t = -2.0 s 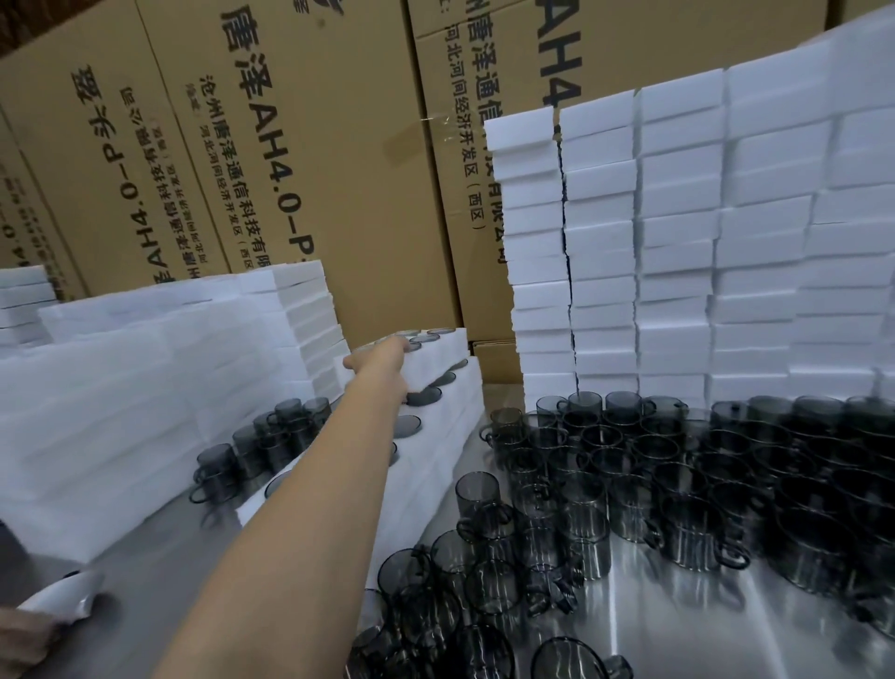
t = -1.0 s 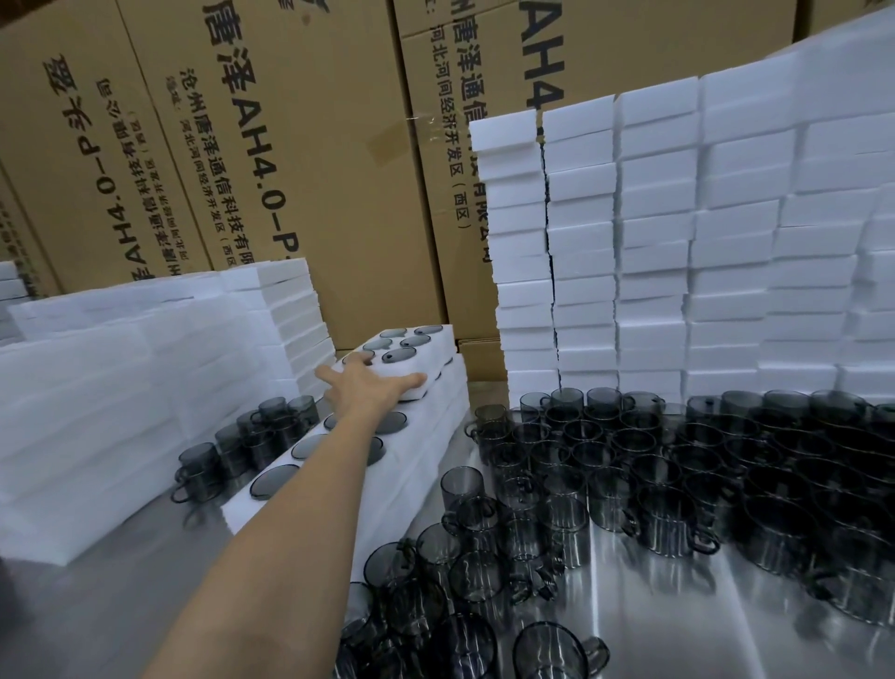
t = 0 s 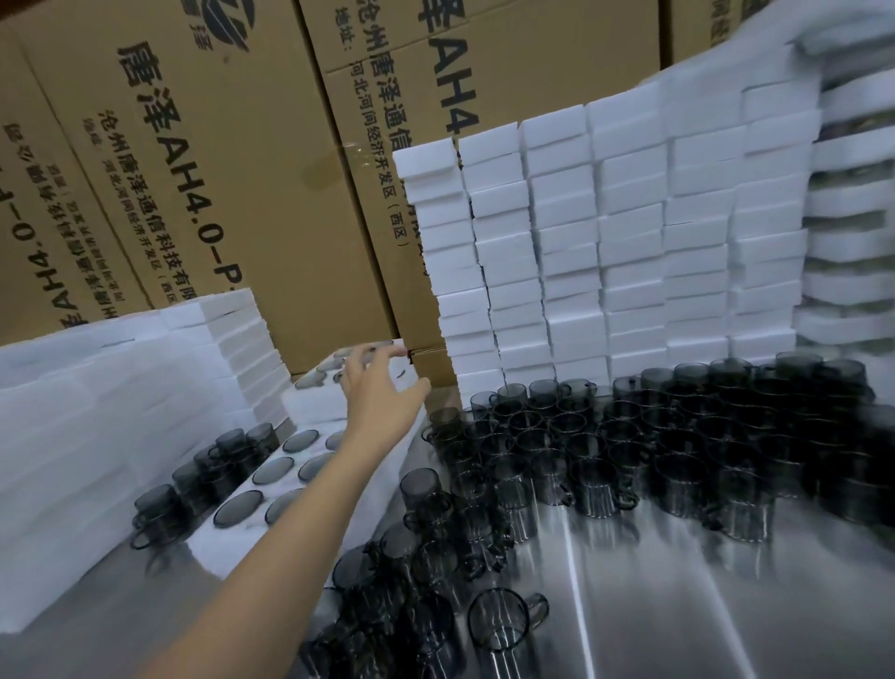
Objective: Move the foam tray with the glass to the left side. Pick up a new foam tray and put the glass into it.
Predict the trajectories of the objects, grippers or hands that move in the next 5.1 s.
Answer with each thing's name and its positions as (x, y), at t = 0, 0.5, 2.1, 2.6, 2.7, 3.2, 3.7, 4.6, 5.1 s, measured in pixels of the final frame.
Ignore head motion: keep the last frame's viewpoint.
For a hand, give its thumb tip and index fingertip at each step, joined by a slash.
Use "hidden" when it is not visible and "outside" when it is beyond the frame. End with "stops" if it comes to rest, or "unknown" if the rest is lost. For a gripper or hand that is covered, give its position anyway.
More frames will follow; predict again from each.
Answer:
white six-hole foam tray: hidden outside hidden hidden (749, 636) stops
smoky gray glass mug: (501, 627) (501, 627) (501, 627) (501, 627) (501, 627) (503, 631) (646, 456) (641, 427) (673, 436)

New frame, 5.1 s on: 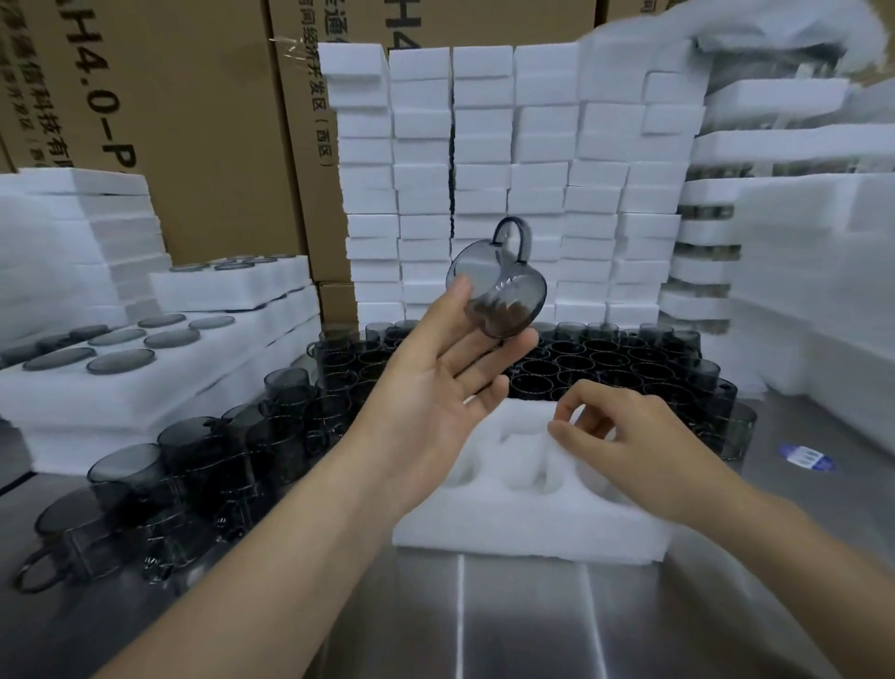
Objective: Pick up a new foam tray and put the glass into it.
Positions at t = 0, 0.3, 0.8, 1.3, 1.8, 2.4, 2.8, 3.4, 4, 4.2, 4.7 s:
smoky gray glass mug: (498, 287) (505, 302) (493, 293) (488, 292) (517, 322) (561, 320) (560, 329) (555, 343) (599, 370) (592, 400) (593, 409)
left hand: (473, 286)/(512, 305) (478, 297)/(532, 334) (460, 290)/(528, 326) (459, 291)/(525, 326) (512, 315)/(515, 327) (532, 363)/(515, 297) (551, 369)/(529, 287) (553, 380)/(528, 304) (505, 387)/(500, 333) (494, 415)/(486, 385) (491, 417)/(488, 399)
right hand: (551, 423)/(561, 435) (551, 424)/(561, 434) (552, 425)/(560, 435) (549, 424)/(559, 434) (567, 394)/(568, 357) (585, 364)/(608, 283) (566, 369)/(594, 282) (560, 387)/(582, 314) (608, 371)/(593, 323) (602, 405)/(575, 358) (574, 425)/(565, 366)

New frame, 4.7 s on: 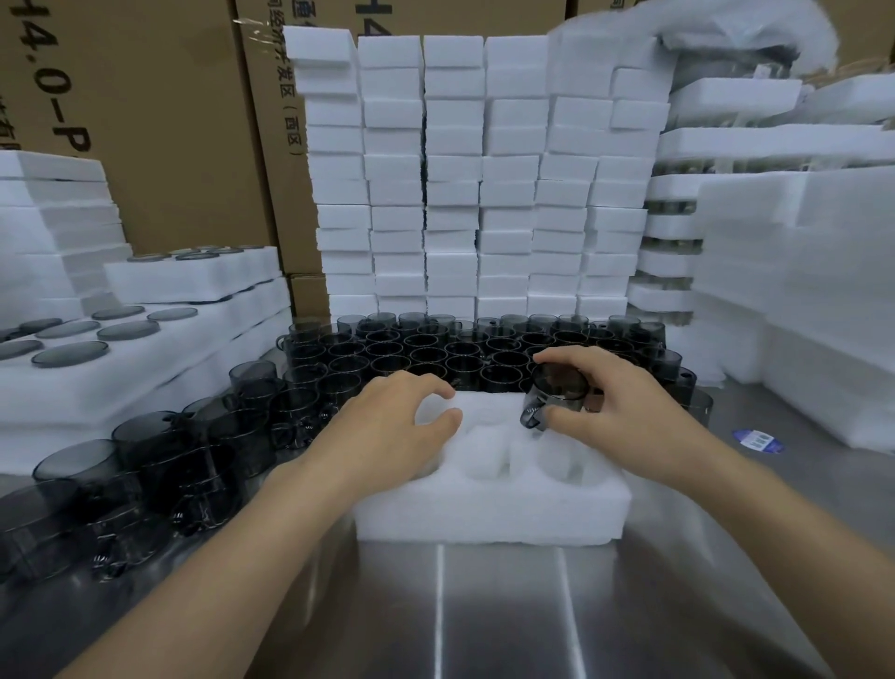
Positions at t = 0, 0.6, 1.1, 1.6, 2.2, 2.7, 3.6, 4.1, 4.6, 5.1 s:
smoky gray glass mug: (558, 396) (555, 405) (554, 404) (552, 409) (549, 411) (542, 413) stops
smoky gray glass mug: hidden hidden hidden hidden hidden hidden (588, 392) (565, 361) (485, 312) (457, 282)
left hand: (458, 406)/(456, 388) (458, 407)/(457, 390) (458, 407)/(457, 390) (459, 408)/(458, 390) (459, 407)/(459, 391) (459, 407)/(456, 390) (455, 408)/(455, 388) (461, 405)/(459, 377) (489, 351)/(457, 276) (471, 316)/(428, 242)
right hand: (539, 412)/(531, 355) (548, 416)/(525, 358) (538, 419)/(523, 370) (551, 421)/(525, 402) (542, 402)/(536, 372) (582, 364)/(574, 351) (580, 405)/(558, 400) (588, 360)/(576, 352) (530, 349)/(518, 306) (494, 390)/(512, 272)

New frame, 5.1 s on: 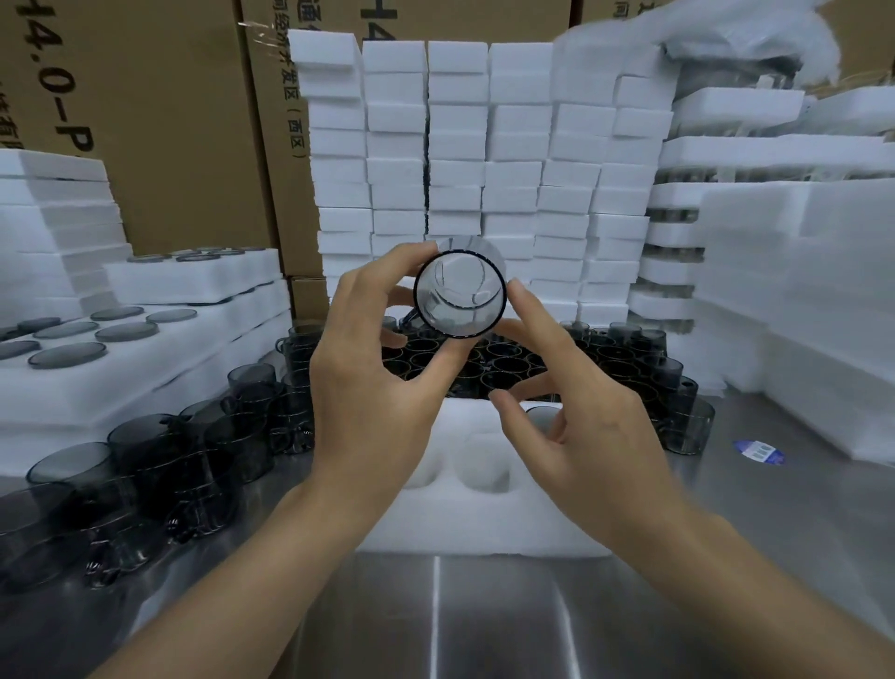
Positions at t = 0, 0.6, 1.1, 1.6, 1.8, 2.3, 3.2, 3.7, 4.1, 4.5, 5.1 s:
smoky gray glass mug: (460, 290) (448, 247) (388, 248) (481, 295) (492, 307) (518, 300) (496, 320) (499, 352) (532, 406) (574, 441) (581, 457)
left hand: (473, 325)/(431, 249) (458, 299)/(435, 258) (377, 251)/(470, 288) (473, 297)/(496, 298) (484, 306)/(501, 309) (520, 366)/(489, 276) (495, 359)/(472, 270) (505, 388)/(495, 314) (561, 424)/(525, 352) (618, 476)/(573, 382) (625, 482)/(579, 410)
right hand: (495, 398)/(515, 281) (490, 413)/(496, 300) (482, 427)/(477, 310) (505, 370)/(547, 276) (505, 359)/(504, 337) (563, 319)/(476, 347) (543, 315)/(519, 316) (555, 340)/(549, 345) (600, 319)/(581, 343) (581, 346)/(567, 368) (550, 372)/(552, 399)

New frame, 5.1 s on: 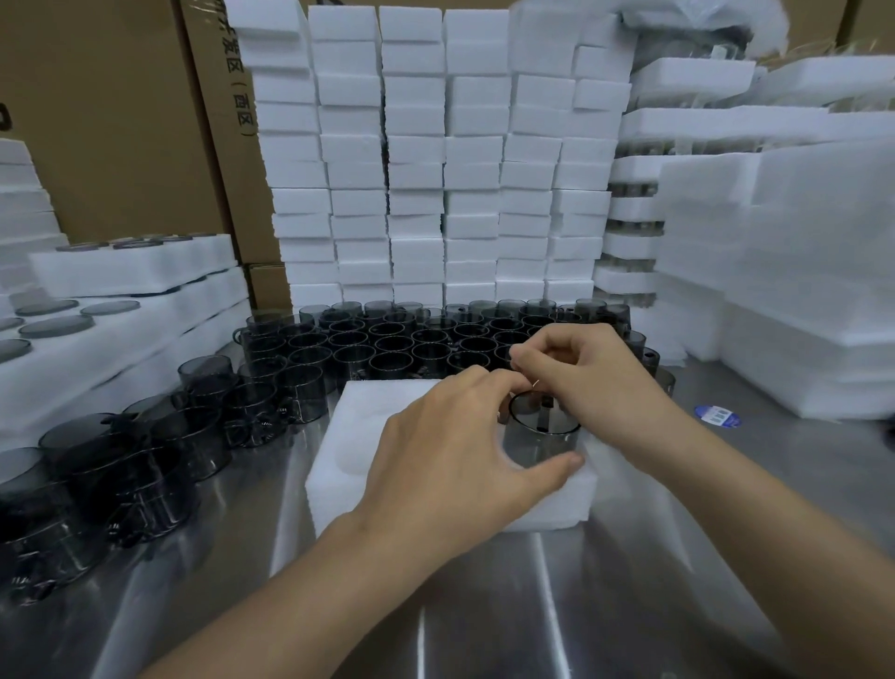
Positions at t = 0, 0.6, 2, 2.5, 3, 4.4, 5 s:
smoky gray glass mug: (541, 428) (529, 439) (494, 406) stops
smoky gray glass mug: (664, 384) (664, 384) (633, 345) (505, 262) (477, 256) (424, 247) (486, 268)
left hand: (586, 452)/(541, 383) (570, 441)/(538, 435) (546, 419)/(518, 388) (495, 340)/(499, 327) (479, 325)/(491, 326) (406, 284)/(404, 318) (471, 315)/(485, 342)
right hand: (514, 348)/(516, 374) (504, 386)/(504, 399) (613, 350)/(638, 329) (514, 313)/(540, 259) (496, 323)/(517, 235) (465, 346)/(469, 290) (476, 320)/(524, 229)

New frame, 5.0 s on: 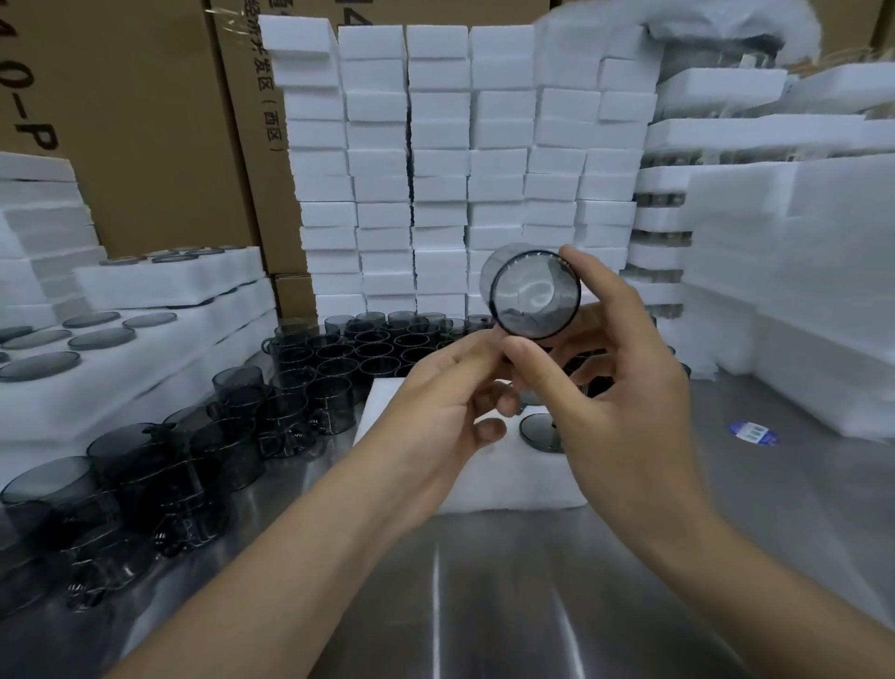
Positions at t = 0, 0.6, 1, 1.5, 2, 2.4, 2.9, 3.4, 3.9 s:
smoky gray glass mug: (531, 291) (479, 264) (475, 266) (507, 312) (526, 277) (503, 302) (506, 298) (491, 289) (403, 297)
left hand: (506, 332)/(524, 360) (479, 311)/(499, 331) (469, 307)/(483, 325) (460, 301)/(476, 319) (524, 342)/(477, 246) (517, 334)/(478, 260) (506, 341)/(477, 244) (506, 327)/(455, 253) (402, 298)/(384, 283)
right hand: (515, 339)/(565, 250) (487, 382)/(492, 333) (488, 372)/(520, 291) (498, 358)/(532, 299) (554, 311)/(510, 317) (543, 326)/(475, 345) (515, 332)/(486, 321) (553, 300)/(509, 310) (589, 309)/(574, 313)

